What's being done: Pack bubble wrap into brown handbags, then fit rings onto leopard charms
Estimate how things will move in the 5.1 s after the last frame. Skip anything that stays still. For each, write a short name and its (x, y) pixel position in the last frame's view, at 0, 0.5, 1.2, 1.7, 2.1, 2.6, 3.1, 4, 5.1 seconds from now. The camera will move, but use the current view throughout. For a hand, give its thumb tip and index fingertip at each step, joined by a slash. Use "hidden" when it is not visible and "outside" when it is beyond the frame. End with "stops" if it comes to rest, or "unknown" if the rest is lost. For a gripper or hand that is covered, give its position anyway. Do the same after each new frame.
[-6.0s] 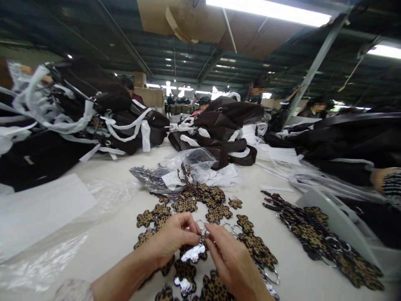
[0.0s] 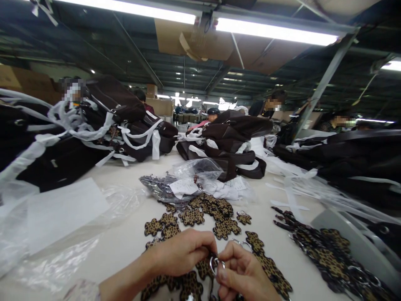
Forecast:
silver key ring: (216, 265) (217, 267) (227, 251) hidden hidden hidden hidden hidden hidden
dark beaded strap: (212, 258) (213, 261) (219, 256) (254, 248) (282, 241) stops
silver key ring: hidden hidden hidden (205, 241) (204, 245) (204, 251) (207, 242) (208, 244) (212, 242)
left hand: (206, 256)/(214, 264) (211, 264)/(220, 263) (210, 253)/(222, 251) (181, 211)/(186, 214) (179, 217)/(184, 219) (207, 249)/(210, 250) (208, 239)/(204, 241) (210, 238)/(204, 242) (210, 242)/(206, 250)
right hand: (214, 272)/(222, 267) (213, 278)/(221, 271) (227, 253)/(233, 252) (270, 249)/(267, 246) (209, 246)/(201, 243) (197, 246)/(208, 253) (208, 247)/(212, 238) (205, 254)/(209, 242) (217, 241)/(217, 242)

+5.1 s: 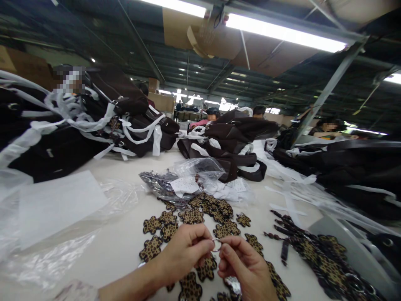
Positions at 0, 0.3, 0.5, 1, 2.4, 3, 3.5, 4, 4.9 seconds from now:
silver key ring: (216, 245) (210, 246) (214, 255) (221, 248) (211, 249) (220, 248) (229, 244) (223, 251) (215, 250)
left hand: (215, 245)/(210, 253) (209, 244)/(203, 246) (211, 251)/(205, 251) (218, 257)/(217, 254) (212, 253)/(206, 253) (192, 234)/(199, 238) (216, 285)/(211, 264) (211, 287)/(211, 255) (215, 246)/(210, 254)
right hand: (222, 244)/(221, 244) (215, 262)/(213, 242) (214, 266)/(210, 242) (220, 249)/(217, 268) (208, 264)/(204, 245) (221, 253)/(214, 240) (232, 249)/(224, 234) (227, 249)/(216, 241) (219, 254)/(211, 253)

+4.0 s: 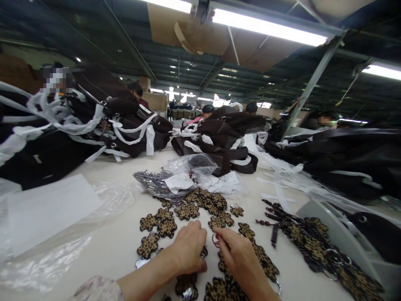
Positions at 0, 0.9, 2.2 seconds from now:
silver key ring: (216, 240) (207, 239) (216, 245)
leopard bear charm: (203, 253) (195, 254) (200, 251)
left hand: (206, 274)/(206, 246) (208, 236)/(204, 244) (203, 263)/(204, 250)
right hand: (220, 238)/(210, 232) (212, 243)/(204, 243) (217, 255)/(215, 247)

